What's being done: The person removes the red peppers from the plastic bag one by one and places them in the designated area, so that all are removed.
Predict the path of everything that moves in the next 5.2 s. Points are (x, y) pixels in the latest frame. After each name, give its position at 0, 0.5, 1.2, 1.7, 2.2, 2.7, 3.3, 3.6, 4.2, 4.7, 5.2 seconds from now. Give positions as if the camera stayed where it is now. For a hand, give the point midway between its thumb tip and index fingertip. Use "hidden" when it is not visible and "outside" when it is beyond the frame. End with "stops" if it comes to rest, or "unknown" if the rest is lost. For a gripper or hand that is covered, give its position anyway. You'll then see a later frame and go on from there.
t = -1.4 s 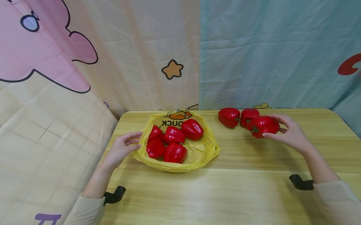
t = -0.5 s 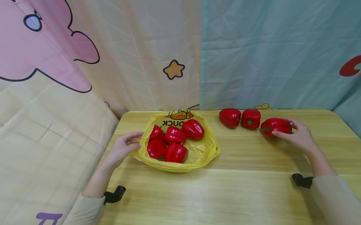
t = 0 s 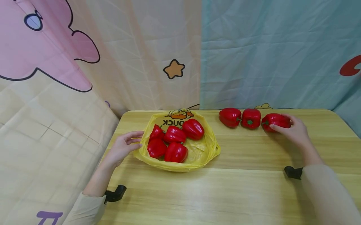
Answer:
right hand: (278, 119) (278, 114) (277, 113) (283, 111) (277, 105) (249, 107) (215, 122) (203, 129) (185, 143) (179, 148) (175, 150)

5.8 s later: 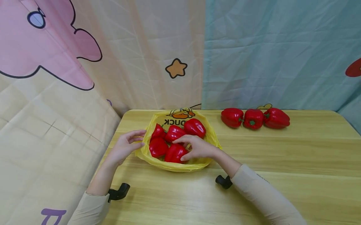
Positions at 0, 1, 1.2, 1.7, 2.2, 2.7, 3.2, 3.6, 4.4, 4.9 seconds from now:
red bell pepper: (177, 154) (176, 154) (177, 153) (180, 150) (185, 143) (199, 135) (218, 127) (231, 127) (243, 133) (241, 135)
right hand: (176, 152) (176, 155) (177, 154) (180, 149) (186, 142) (201, 135) (222, 127) (234, 126) (246, 130) (244, 133)

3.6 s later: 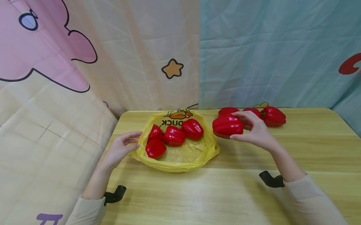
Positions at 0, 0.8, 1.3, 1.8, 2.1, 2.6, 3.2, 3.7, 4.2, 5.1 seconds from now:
red bell pepper: (228, 126) (240, 132) (238, 134) (236, 135) stops
right hand: (231, 125) (243, 130) (241, 132) (239, 132) (239, 132) (238, 132) (242, 124) (226, 116) (202, 115) (187, 119)

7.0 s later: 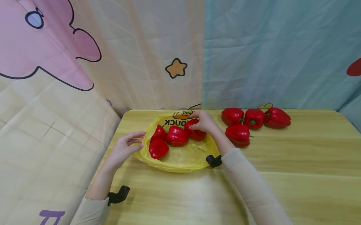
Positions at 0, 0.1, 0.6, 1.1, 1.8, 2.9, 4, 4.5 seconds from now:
red bell pepper: (195, 130) (196, 130) (195, 130) (192, 129) (190, 126) (217, 115) (254, 118) (263, 123)
right hand: (188, 123) (189, 124) (188, 128) (185, 126) (185, 122) (218, 110) (257, 111) (264, 116)

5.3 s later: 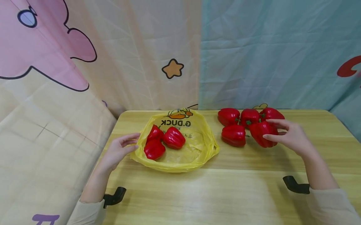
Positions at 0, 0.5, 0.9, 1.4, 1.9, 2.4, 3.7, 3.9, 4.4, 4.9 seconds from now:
right hand: (266, 128) (264, 133) (261, 133) (257, 132) (257, 132) (260, 127) (205, 113) (196, 116) (180, 121) (170, 127)

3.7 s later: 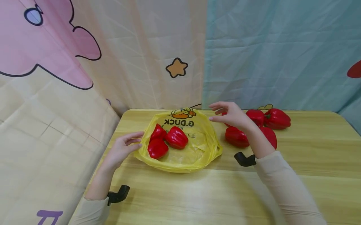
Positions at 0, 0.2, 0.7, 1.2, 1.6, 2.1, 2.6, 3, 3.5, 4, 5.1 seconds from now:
right hand: (209, 113) (200, 116) (183, 120) (173, 127) (171, 130) (170, 134) (169, 136) (169, 137) (169, 137) (169, 137) (168, 129)

